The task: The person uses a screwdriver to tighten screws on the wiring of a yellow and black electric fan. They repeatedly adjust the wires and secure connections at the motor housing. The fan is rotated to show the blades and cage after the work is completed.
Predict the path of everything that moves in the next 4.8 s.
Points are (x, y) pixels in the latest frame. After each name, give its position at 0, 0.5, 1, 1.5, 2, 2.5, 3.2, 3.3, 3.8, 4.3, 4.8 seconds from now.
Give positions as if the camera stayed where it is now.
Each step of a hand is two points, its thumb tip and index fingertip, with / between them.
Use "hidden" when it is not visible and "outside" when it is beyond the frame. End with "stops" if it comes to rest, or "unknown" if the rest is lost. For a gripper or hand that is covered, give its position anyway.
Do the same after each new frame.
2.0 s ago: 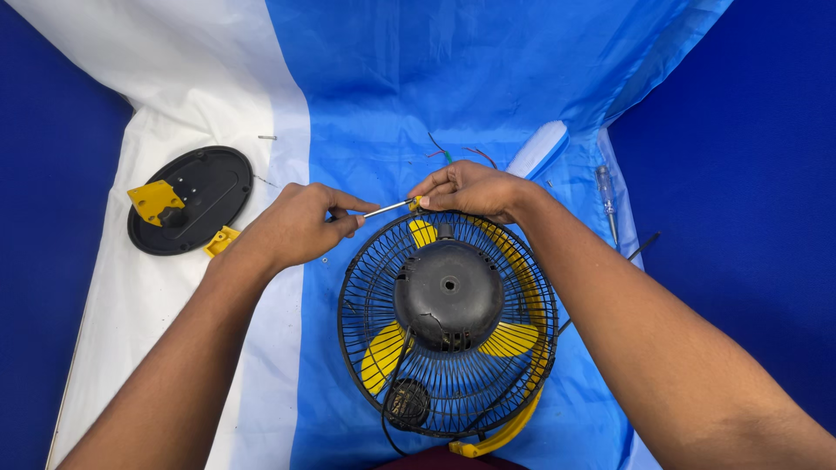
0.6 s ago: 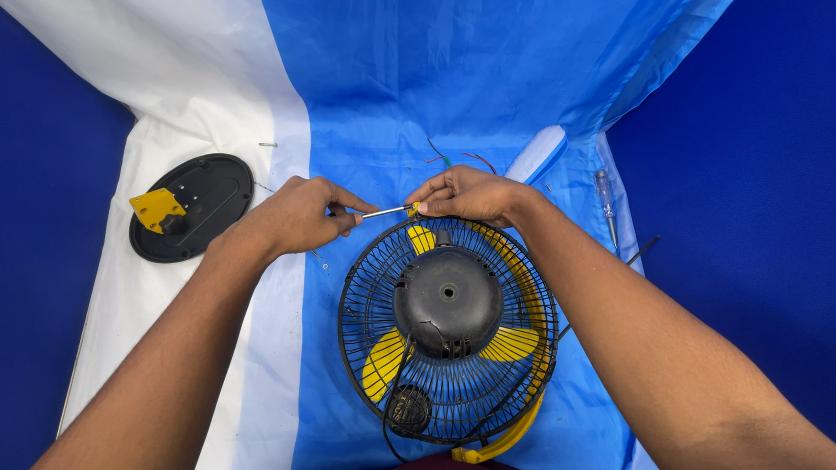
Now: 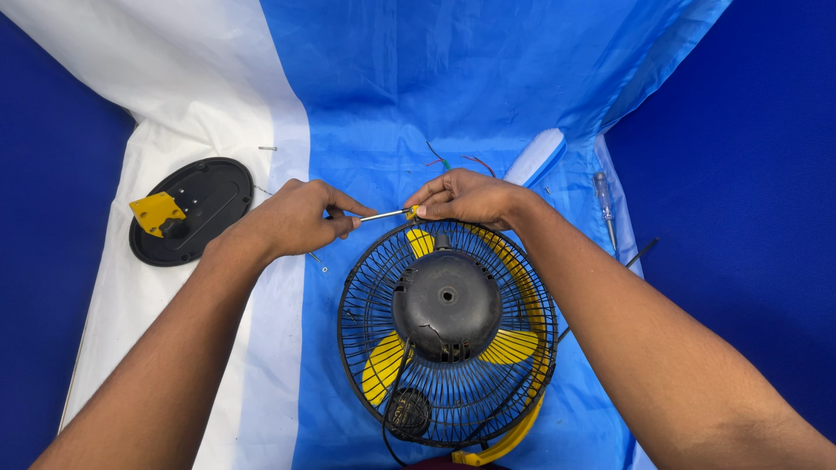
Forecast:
black-handled screwdriver: (345, 221) (343, 218) (337, 209) (320, 208) (327, 219) (321, 214) (327, 215) (327, 214) (329, 213) (331, 196) (332, 201)
left hand: (349, 230)/(368, 216) (357, 224)/(374, 211) (358, 218)/(374, 208) (364, 218)/(374, 208) (300, 203)/(277, 246) (293, 230)/(294, 214) (305, 228)/(299, 212) (311, 235)/(302, 223) (313, 205)/(293, 227) (315, 215)/(308, 190) (318, 191)/(302, 206)

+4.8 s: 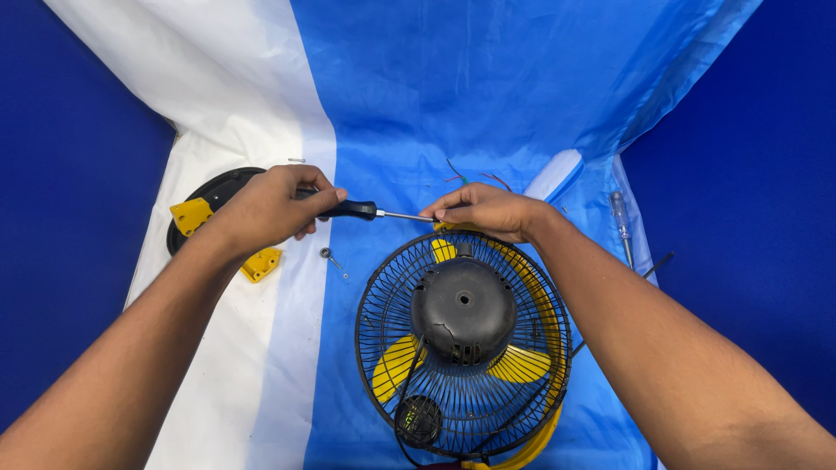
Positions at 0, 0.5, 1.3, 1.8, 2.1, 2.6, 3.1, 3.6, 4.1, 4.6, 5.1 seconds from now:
black and yellow electric fan: (464, 336) (464, 336) (464, 335) (464, 333) (460, 329) (459, 332) (460, 332) (460, 333) (463, 341) (464, 342) (486, 317)
black-handled screwdriver: (357, 209) (359, 208) (363, 205) (361, 222) (361, 218) (358, 239) (361, 223) (363, 227) (345, 223) (352, 289) (372, 284)
left hand: (344, 199)/(328, 213) (351, 190)/(323, 179) (351, 219)/(364, 176) (335, 201)/(328, 231) (350, 222)/(338, 212) (339, 220)/(330, 258) (354, 222)/(337, 222) (343, 252)/(352, 222) (345, 226)/(346, 242) (383, 306)/(351, 303) (403, 293)/(381, 289)
right hand: (436, 217)/(422, 220) (435, 225)/(424, 227) (435, 225)/(423, 226) (436, 226)/(425, 227) (434, 222)/(423, 228) (433, 227)/(423, 228) (434, 222)/(422, 230) (449, 219)/(437, 218) (489, 222)/(486, 225) (557, 267)/(546, 287) (558, 236)/(543, 252)

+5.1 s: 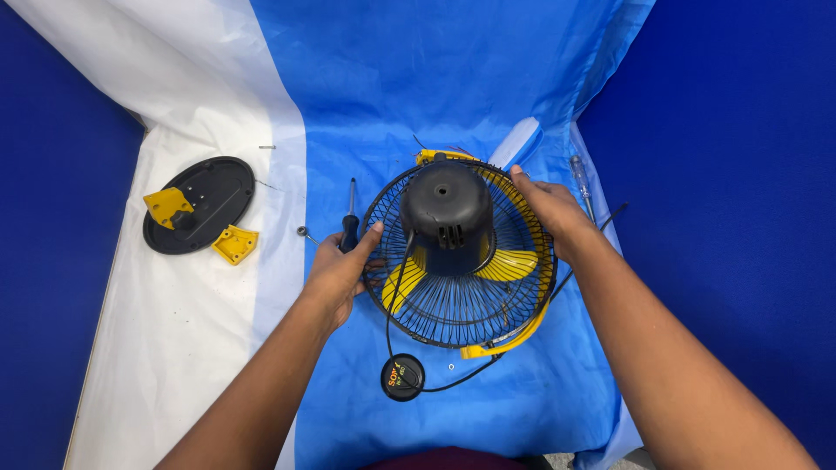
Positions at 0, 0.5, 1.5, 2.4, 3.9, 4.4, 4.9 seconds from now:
black-handled screwdriver: (350, 225) (310, 250) (527, 257) (589, 199) (538, 162) stops
left hand: (379, 226)/(359, 234) (325, 263)/(325, 264) (410, 314)/(412, 288) (352, 291)/(357, 281) (414, 152)/(408, 153) (417, 156)/(411, 158) (412, 157)/(419, 156)
right hand: (515, 170)/(506, 194) (518, 200)/(532, 179) (523, 233)/(503, 211) (578, 171)/(563, 164) (513, 166)/(517, 159) stops

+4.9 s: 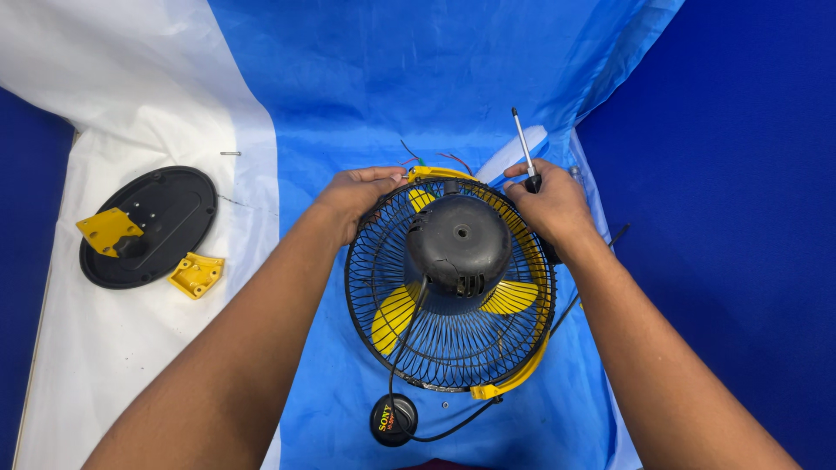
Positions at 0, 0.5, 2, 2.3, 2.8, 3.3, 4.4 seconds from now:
black-handled screwdriver: (533, 181) (527, 173) (344, 151) (320, 186) (311, 215) (321, 214) (324, 213)
left hand: (399, 176)/(406, 174) (400, 178)/(400, 177) (337, 172)/(340, 182) (308, 209)/(304, 200) (293, 234)/(293, 221) (301, 234)/(302, 222) (306, 230)/(303, 216)
right hand: (508, 188)/(512, 176) (498, 167)/(501, 171) (392, 144)/(384, 123) (405, 180)/(395, 182) (406, 185)/(400, 184) stops

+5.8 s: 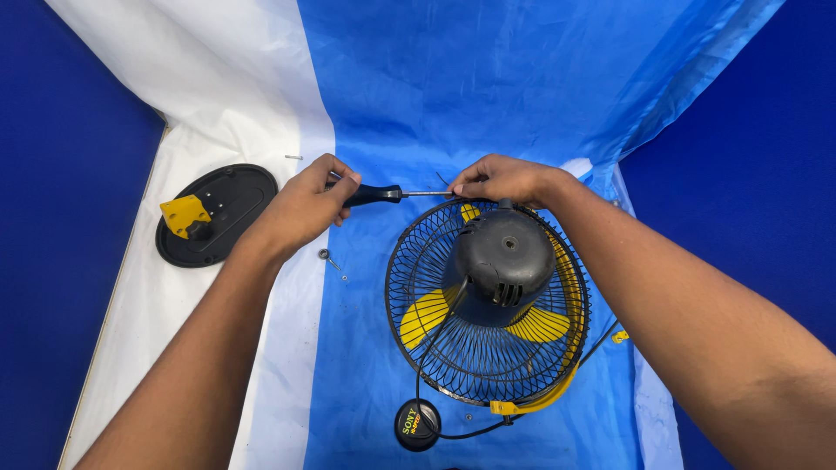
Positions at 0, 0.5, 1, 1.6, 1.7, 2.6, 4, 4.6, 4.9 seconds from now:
black-handled screwdriver: (383, 195) (388, 189) (390, 185) (389, 186) (390, 187) (396, 190) (409, 162) (411, 158) (415, 153)
left hand: (362, 182)/(357, 184) (369, 193)/(369, 179) (358, 191)/(368, 179) (345, 160)/(357, 164) (337, 156)/(358, 161) (373, 205)/(380, 191) (398, 171)/(400, 127) (392, 150)/(387, 140) (395, 154)/(398, 130)
right hand: (459, 193)/(451, 197) (472, 182)/(463, 197) (473, 186)/(463, 194) (466, 192)/(461, 196) (466, 190)/(461, 196) (467, 193)/(462, 203) (471, 193)/(463, 198) (475, 182)/(462, 192) (475, 183)/(464, 191)

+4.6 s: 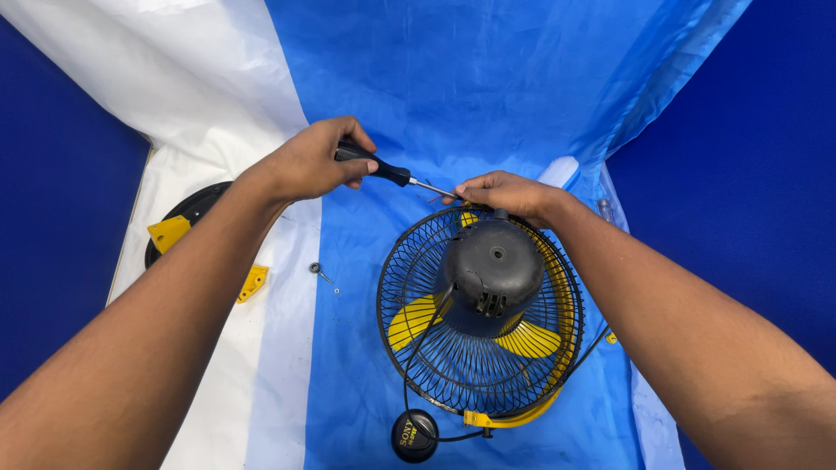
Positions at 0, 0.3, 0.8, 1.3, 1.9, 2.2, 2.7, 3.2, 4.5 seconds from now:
black-handled screwdriver: (393, 174) (396, 169) (390, 185) (401, 176) (381, 195) stops
left hand: (374, 167)/(368, 158) (376, 171)/(378, 147) (366, 151)/(358, 175) (375, 173)/(391, 167) (365, 192)/(361, 192) (357, 195)/(359, 197) (356, 194)/(359, 196) (361, 191)/(359, 196) (374, 184)/(355, 204)

